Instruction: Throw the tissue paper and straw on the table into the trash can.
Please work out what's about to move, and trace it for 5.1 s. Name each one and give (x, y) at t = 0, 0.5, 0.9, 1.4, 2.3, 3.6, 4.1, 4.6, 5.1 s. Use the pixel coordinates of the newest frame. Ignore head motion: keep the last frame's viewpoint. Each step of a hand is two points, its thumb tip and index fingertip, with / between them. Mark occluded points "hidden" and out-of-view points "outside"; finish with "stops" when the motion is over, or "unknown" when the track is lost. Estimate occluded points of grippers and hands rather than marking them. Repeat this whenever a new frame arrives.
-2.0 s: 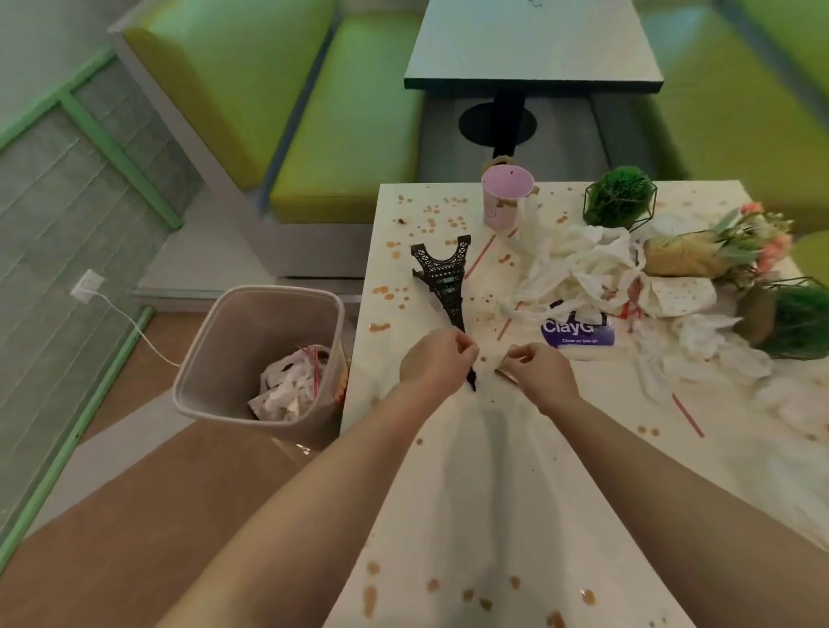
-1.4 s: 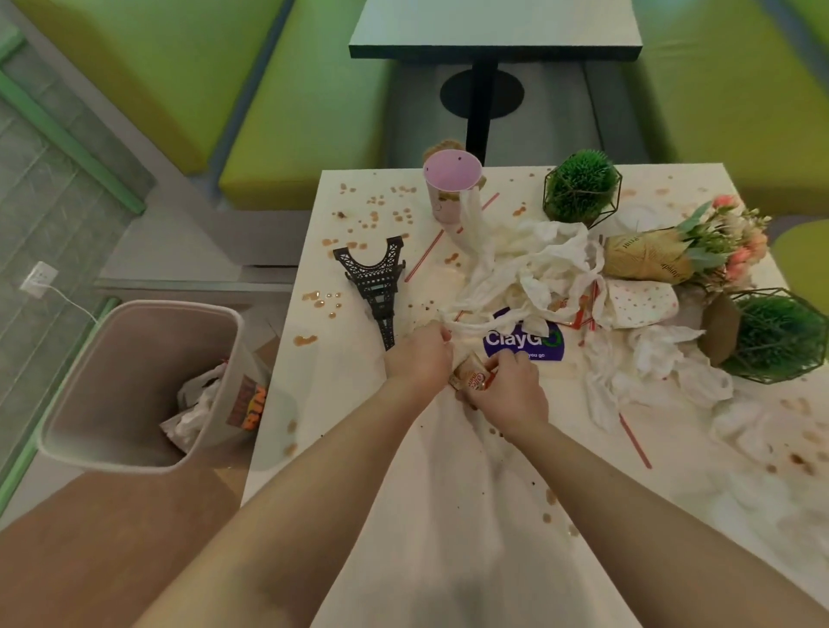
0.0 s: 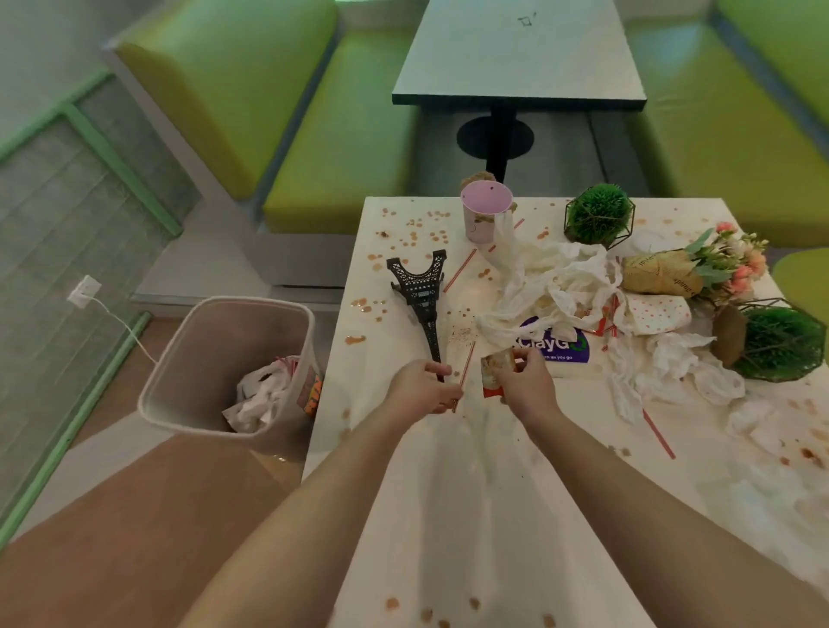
red straw: (465, 370) (303, 319) (252, 341) hidden hidden hidden hidden hidden hidden
small red sauce packet: (494, 374) (329, 353) (250, 392) hidden hidden hidden hidden hidden hidden
crumpled white tissue: (503, 329) (503, 329) (503, 329) (503, 329) (492, 322) (513, 349) (505, 336) (531, 326) (525, 346)
left hand: (462, 391)/(452, 374) (281, 354)/(277, 328) (217, 376)/(209, 352) (329, 322)/(327, 327) (471, 347)/(477, 345) (502, 327)/(511, 335) (477, 298)/(466, 302) (526, 326)/(542, 349) (511, 340)/(510, 345)
right hand: (500, 365)/(508, 352) (336, 341)/(345, 332) (249, 358)/(264, 345) (363, 321)/(364, 326) (505, 341)/(505, 332) (519, 364)/(518, 348) (540, 335)/(526, 356) (529, 328)/(522, 321) (536, 347)/(539, 336)

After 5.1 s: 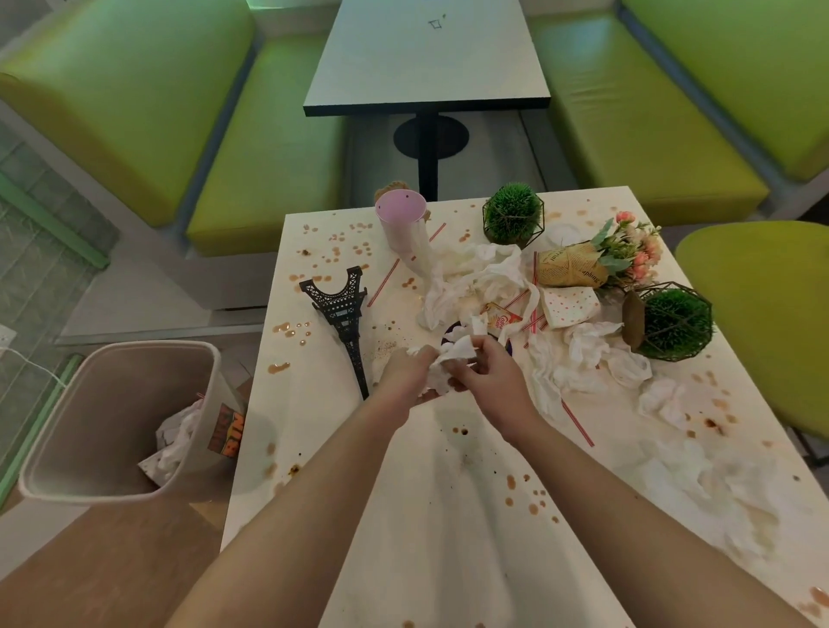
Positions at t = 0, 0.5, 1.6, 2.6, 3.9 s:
crumpled white tissue: (447, 357) (471, 368) (512, 355) (409, 372) (164, 435)
white tissue strip: (544, 375) (544, 375) (568, 349) (481, 368) hidden
left hand: (431, 353)/(433, 358) (482, 356)/(466, 359) (536, 350)/(531, 358) (459, 379)/(431, 370) (148, 416)/(138, 413)
right hand: (450, 360)/(453, 349) (533, 375)/(530, 368) (557, 335)/(545, 337) (491, 364)/(482, 386) (159, 389)/(155, 373)

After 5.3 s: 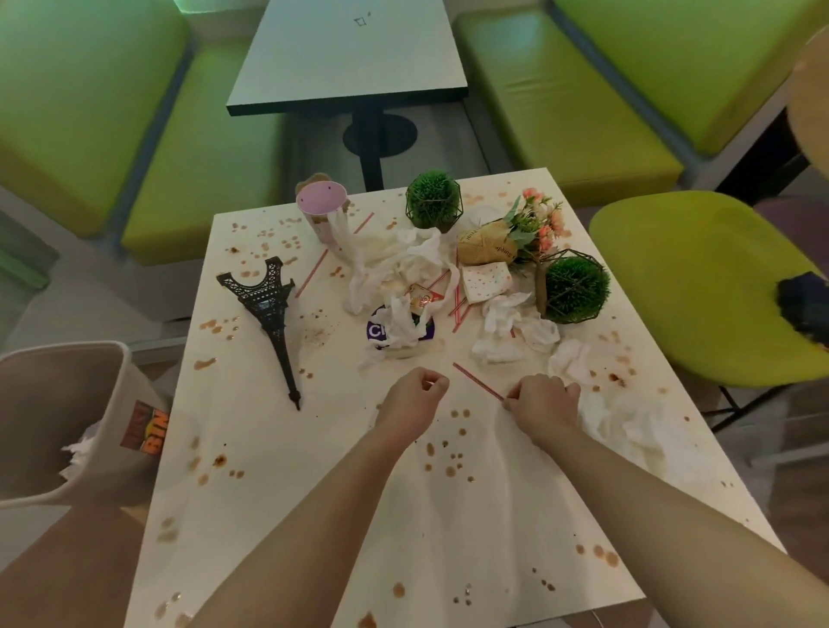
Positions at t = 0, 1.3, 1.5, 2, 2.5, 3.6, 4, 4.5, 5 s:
red straw: (479, 382) (427, 372) (400, 366) (204, 372) (29, 401) hidden hidden hidden hidden
small white tissue scrap: hidden (493, 386) (449, 361) (225, 355) (40, 408) hidden hidden hidden hidden
large white tissue: (628, 425) (628, 425) (628, 425) (628, 425) (628, 425) (628, 425) (628, 425) (628, 425) (588, 431)
left hand: (444, 376)/(443, 381) (429, 375)/(426, 356) (400, 370)/(395, 347) (194, 385)/(190, 358) (4, 424)/(5, 396) (394, 448)/(397, 454) (513, 500)/(507, 500) (550, 502)/(548, 501) (578, 446)/(571, 421)
right hand: (509, 394)/(508, 400) (494, 382)/(492, 380) (449, 365)/(444, 361) (225, 351)/(218, 341) (32, 390)/(40, 383) (431, 468)/(425, 453) (583, 505)/(576, 493) (597, 486)/(601, 451) (605, 465)/(605, 443)

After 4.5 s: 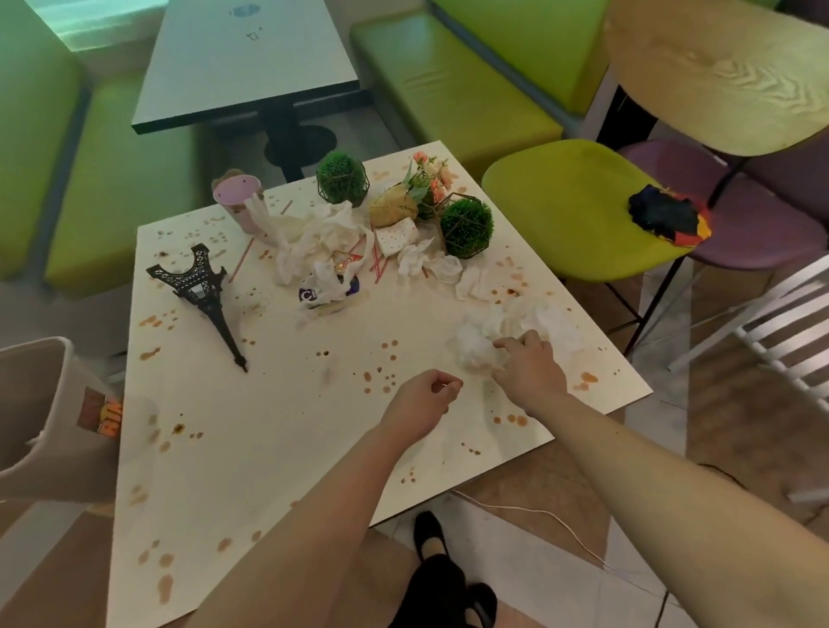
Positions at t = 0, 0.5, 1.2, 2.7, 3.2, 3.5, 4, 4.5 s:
large white tissue: (492, 337) (492, 334) (492, 327) (484, 308) (455, 309) (410, 316) (247, 357) outside
left hand: (456, 379)/(459, 383) (474, 335)/(469, 320) (486, 315)/(482, 303) (444, 286)/(458, 301) (434, 286)/(436, 291) (391, 300)/(390, 306) (221, 340)/(242, 339) outside
right hand: (498, 367)/(499, 342) (501, 350)/(501, 334) (505, 305)/(503, 295) (515, 269)/(522, 272) (476, 296)/(484, 303) (414, 310)/(421, 311) (239, 350)/(256, 339) (48, 340)/(29, 353)

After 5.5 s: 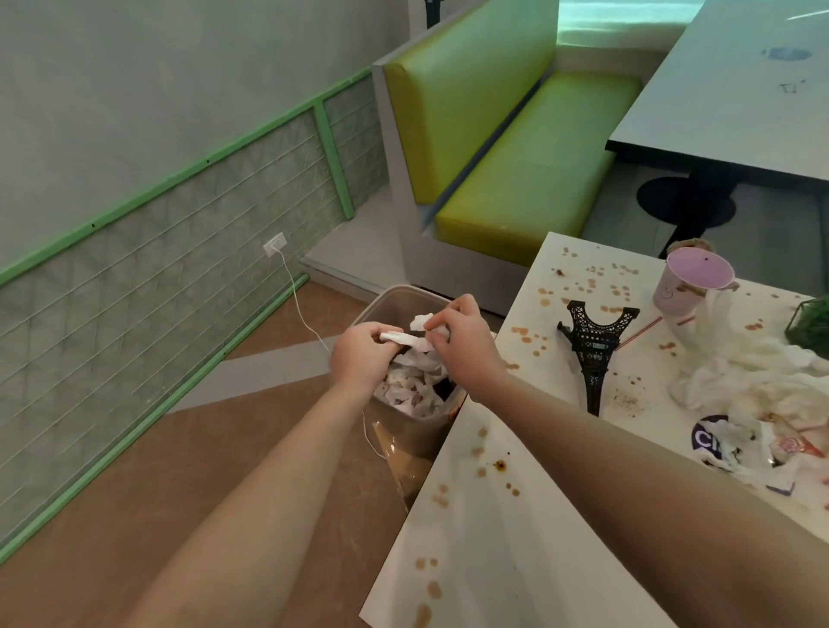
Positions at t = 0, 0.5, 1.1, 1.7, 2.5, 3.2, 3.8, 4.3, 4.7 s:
large white tissue: (409, 337) (446, 381) hidden hidden hidden hidden hidden hidden hidden
white tissue wad: outside outside outside outside outside (615, 469) (404, 340) (449, 377) hidden
white tissue wad: outside outside outside outside outside (774, 584) (469, 340) (514, 367) hidden
left hand: (399, 336)/(404, 331) (446, 350)/(447, 345) outside outside outside (596, 449)/(611, 509) (417, 338)/(411, 324) (450, 352)/(440, 339) (635, 378)/(626, 380)
right hand: (430, 327)/(427, 326) (463, 354)/(450, 354) outside outside outside (717, 516)/(686, 507) (459, 335)/(456, 318) (494, 356)/(485, 351) (679, 415)/(660, 408)

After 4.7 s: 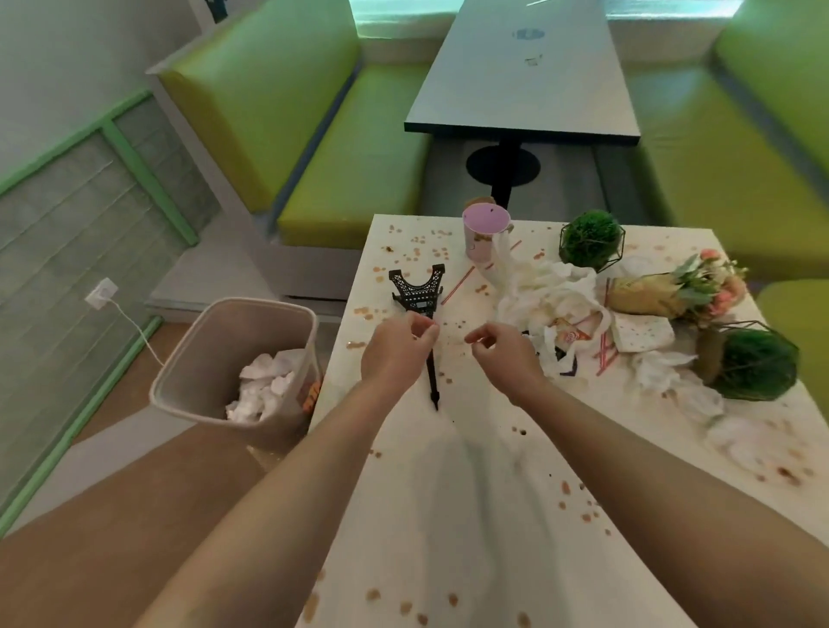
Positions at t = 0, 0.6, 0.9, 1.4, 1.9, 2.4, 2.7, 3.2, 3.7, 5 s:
twisted white tissue: (551, 350) (541, 353) (551, 347) (567, 323) (535, 332) (552, 340) (553, 331) (534, 370) (487, 361) (518, 344)
left hand: (435, 321)/(433, 325) (525, 361)/(520, 365) (577, 376)/(543, 320) (567, 303)/(578, 311) (528, 289)/(526, 304) (588, 352)/(586, 348) (567, 324)/(567, 335) (548, 353)/(547, 357) (510, 366)/(497, 363) (544, 339)/(538, 344)
right hand: (478, 340)/(465, 340) (557, 367)/(553, 346) (567, 338)/(573, 322) (599, 332)/(586, 302) (579, 341)/(582, 340) (581, 326)/(571, 326) (569, 342)/(567, 340) (547, 372)/(549, 368) (544, 373)/(532, 355) (554, 338)/(534, 331)

